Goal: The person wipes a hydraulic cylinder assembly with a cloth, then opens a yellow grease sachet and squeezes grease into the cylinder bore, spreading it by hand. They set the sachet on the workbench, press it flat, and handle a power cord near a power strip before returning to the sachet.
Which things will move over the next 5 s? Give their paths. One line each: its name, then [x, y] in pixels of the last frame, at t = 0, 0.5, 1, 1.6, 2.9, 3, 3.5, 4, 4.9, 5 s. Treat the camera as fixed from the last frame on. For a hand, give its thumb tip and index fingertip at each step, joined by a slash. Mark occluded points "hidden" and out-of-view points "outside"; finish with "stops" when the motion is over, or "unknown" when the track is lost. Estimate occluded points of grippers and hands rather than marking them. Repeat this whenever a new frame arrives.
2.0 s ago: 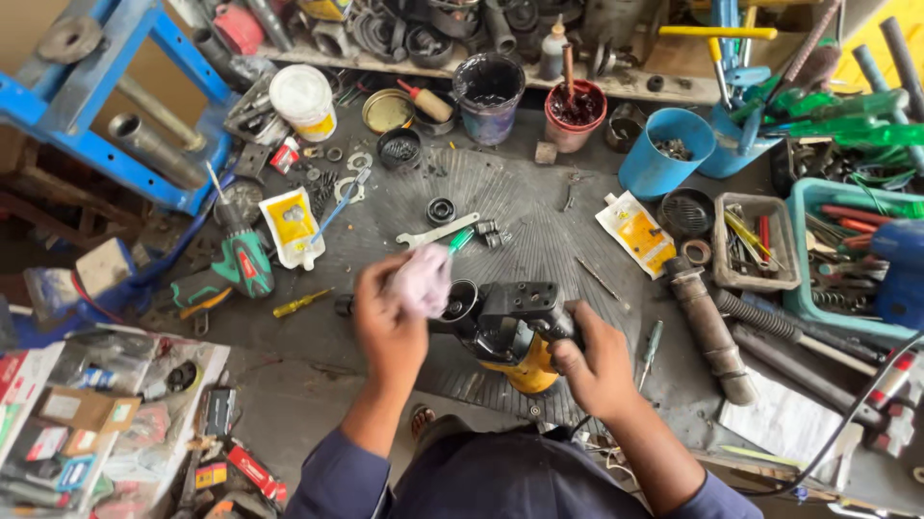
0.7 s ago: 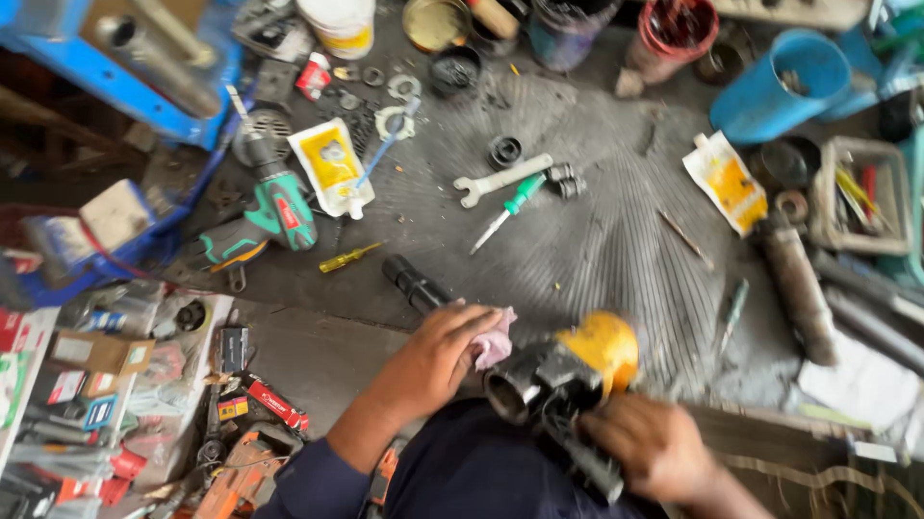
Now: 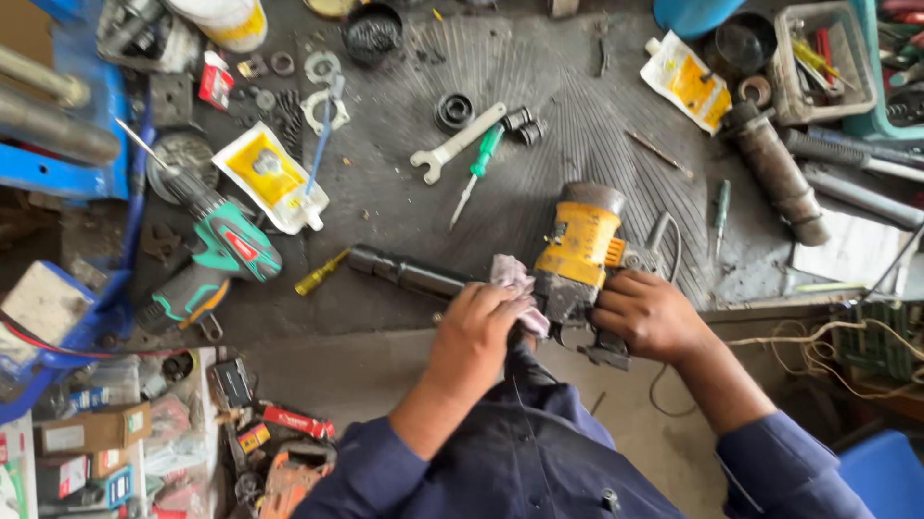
pink cloth rag: [515, 291] [546, 297] [595, 272] [574, 221] [421, 235] [440, 219] [577, 287] [522, 279] [426, 215] [426, 215]
yellow and black demolition hammer (cylinder assembly): [566, 288] [570, 277] [585, 276] [570, 275] [558, 240] [558, 236] [565, 248] [560, 240] [559, 250] [556, 285]
left hand: [516, 334]/[526, 311] [548, 304]/[561, 299] [591, 258]/[599, 251] [569, 228]/[574, 228] [449, 256]/[458, 229] [456, 243]/[466, 218] [589, 323]/[603, 299] [535, 310]/[529, 301] [392, 331]/[393, 310] [394, 358]/[399, 336]
right hand: [608, 331]/[602, 319] [604, 338]/[603, 322] [606, 334]/[603, 319] [598, 335]/[601, 319] [592, 217]/[616, 194] [591, 216]/[619, 191] [597, 215]/[616, 199] [596, 215]/[611, 195] [580, 245]/[583, 235] [586, 284]/[596, 268]

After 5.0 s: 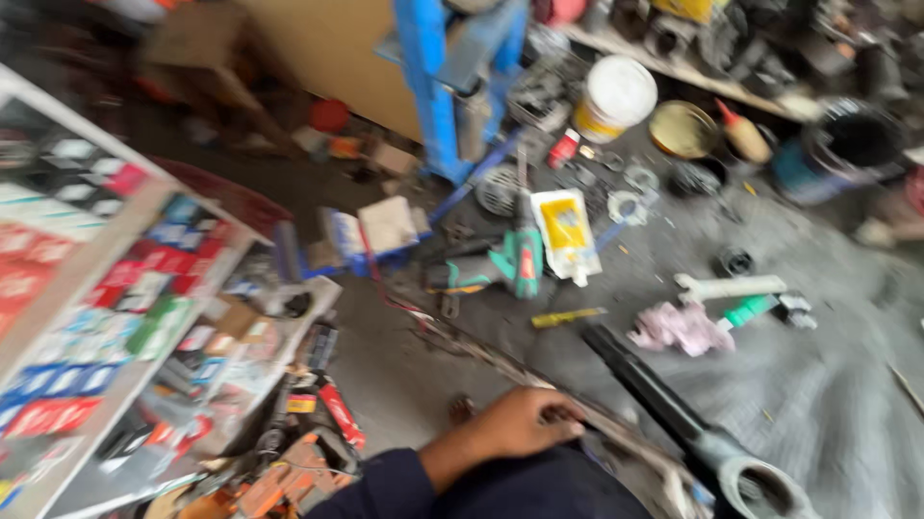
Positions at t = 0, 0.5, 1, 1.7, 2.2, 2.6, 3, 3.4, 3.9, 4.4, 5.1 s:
yellow and black demolition hammer (cylinder assembly): [729, 464] [612, 502] [442, 434] [329, 312] [316, 309] [316, 306] [316, 306] [307, 299] [301, 292] [297, 303] hidden
steel vise handle: hidden hidden hidden [314, 270] [304, 280] [304, 295] [302, 317] [294, 276] [274, 229] [243, 223] hidden
left hand: [580, 430]/[584, 414] [609, 464]/[617, 450] [427, 425]/[448, 359] [313, 273]/[335, 287] [306, 298]/[320, 290] [314, 297]/[319, 307] [304, 375]/[316, 366] [301, 230]/[326, 255] [250, 160]/[259, 200] [227, 158]/[233, 181] [577, 204]/[571, 187]
right hand: [772, 485]/[783, 476] outside [492, 483]/[506, 455] [368, 434]/[380, 417] [359, 425]/[365, 417] [364, 421]/[372, 408] [364, 421]/[376, 404] [355, 423]/[366, 412] [352, 421]/[365, 405] [370, 439]/[388, 398] outside

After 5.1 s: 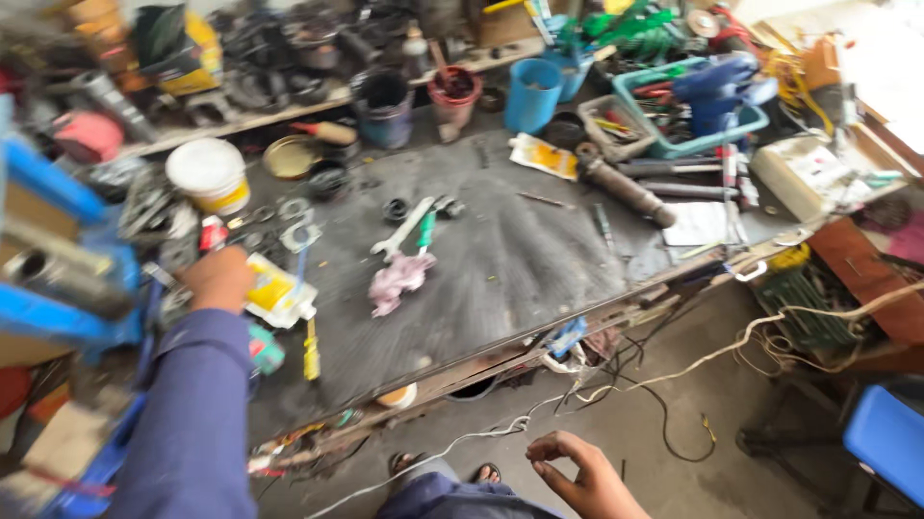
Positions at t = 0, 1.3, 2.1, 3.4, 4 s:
yellow and white grease sachet: [274, 291] [542, 286] [529, 322] [512, 299] [423, 499]
red utility knife: hidden [616, 117] [616, 117] [613, 108] [397, 476]
left hand: [253, 268]/[239, 260] [541, 243]/[539, 242] [540, 304]/[533, 304] [482, 285]/[476, 282] [371, 481]/[371, 466]
right hand: [536, 468]/[532, 452] [554, 261]/[559, 260] [618, 155]/[613, 148] [610, 113]/[608, 118] [429, 473]/[388, 461]

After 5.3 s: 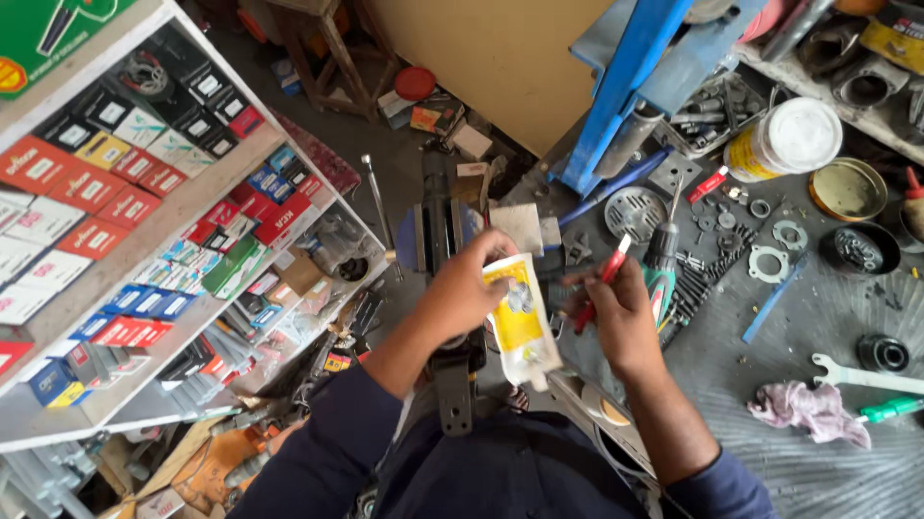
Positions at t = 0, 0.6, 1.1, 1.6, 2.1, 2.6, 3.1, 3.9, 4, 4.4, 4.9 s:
yellow and white grease sachet: [520, 317] [508, 278] [507, 258] stops
red utility knife: [603, 284] [557, 287] [553, 241] [549, 243] [538, 238] [543, 235] [540, 238] hidden hidden hidden hidden
left hand: [515, 281]/[516, 257] [522, 246]/[520, 230] [519, 287]/[517, 237] [519, 289]/[525, 241] stops
right hand: [575, 283]/[576, 277] [521, 293]/[531, 286] [557, 246]/[558, 233] [553, 251]/[551, 234] [539, 241]/[544, 236] [545, 238]/[547, 233] [546, 251]/[540, 233] [546, 258]/[539, 236] [546, 258]/[540, 237] [545, 260]/[539, 239] [547, 274]/[541, 243]

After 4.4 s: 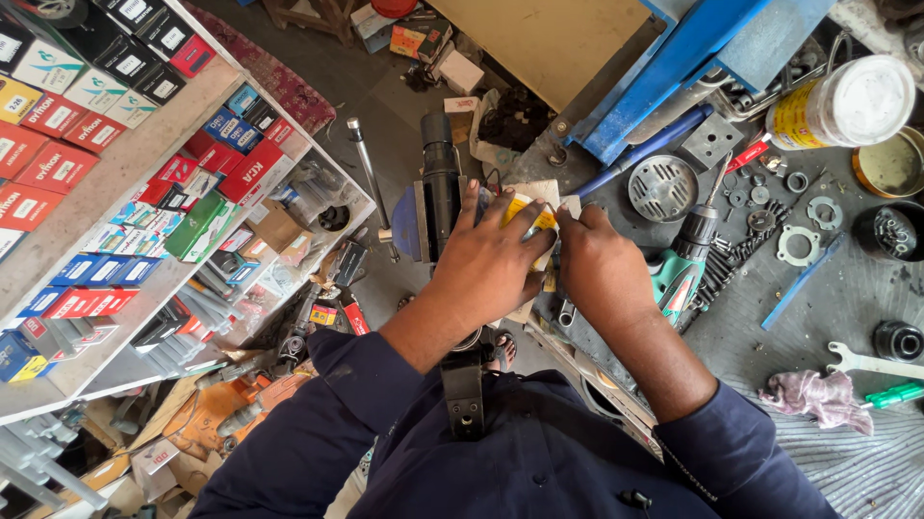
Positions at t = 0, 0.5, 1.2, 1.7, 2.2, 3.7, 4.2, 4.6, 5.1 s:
yellow and white grease sachet: [528, 238] [528, 237] [526, 244] [529, 247] [548, 356] [370, 383] [397, 349] [396, 346] [400, 338]
red utility knife: hidden hidden [589, 301] [793, 352] [812, 377] stops
left hand: [534, 283]/[548, 230] [534, 283]/[548, 230] [536, 279]/[548, 235] [536, 265]/[537, 179] [553, 372]/[547, 323] [368, 399]/[397, 391] [412, 351]/[419, 354] [414, 346]/[414, 344] [422, 335]/[424, 339]
right hand: [568, 245]/[561, 219] [569, 261]/[564, 224] [610, 324]/[598, 296] [794, 364]/[815, 343] [578, 430]/[632, 358] [357, 419]/[349, 418] [372, 378]/[357, 374] [363, 370]/[344, 367] [362, 362]/[351, 357]

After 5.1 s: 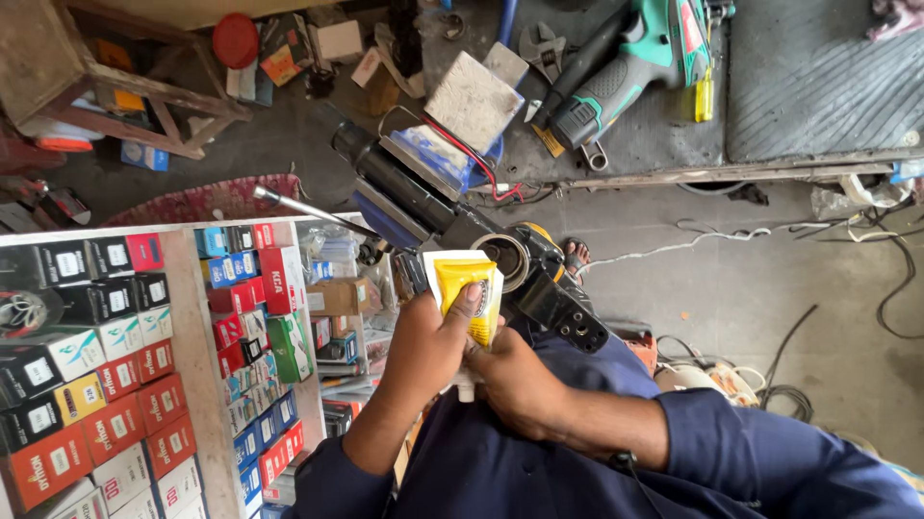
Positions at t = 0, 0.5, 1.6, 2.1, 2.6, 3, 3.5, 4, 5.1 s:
yellow and white grease sachet: [465, 303] [463, 320] [518, 330] [502, 312] [493, 315] [487, 291] [466, 275] [468, 328] [463, 291]
left hand: [474, 287]/[483, 286] [457, 289]/[484, 279] [499, 333]/[507, 286] [478, 306]/[493, 278] [476, 321]/[477, 280] [488, 267]/[484, 235] [515, 231]/[525, 220] [465, 308]/[460, 302] [473, 283]/[440, 298]
right hand: [456, 346]/[446, 348] [465, 404]/[455, 381] [569, 359]/[569, 335] [527, 414]/[563, 369] [521, 418]/[568, 363] [533, 418]/[559, 366] [528, 375]/[533, 334] [484, 310]/[460, 306] [470, 287]/[435, 291]

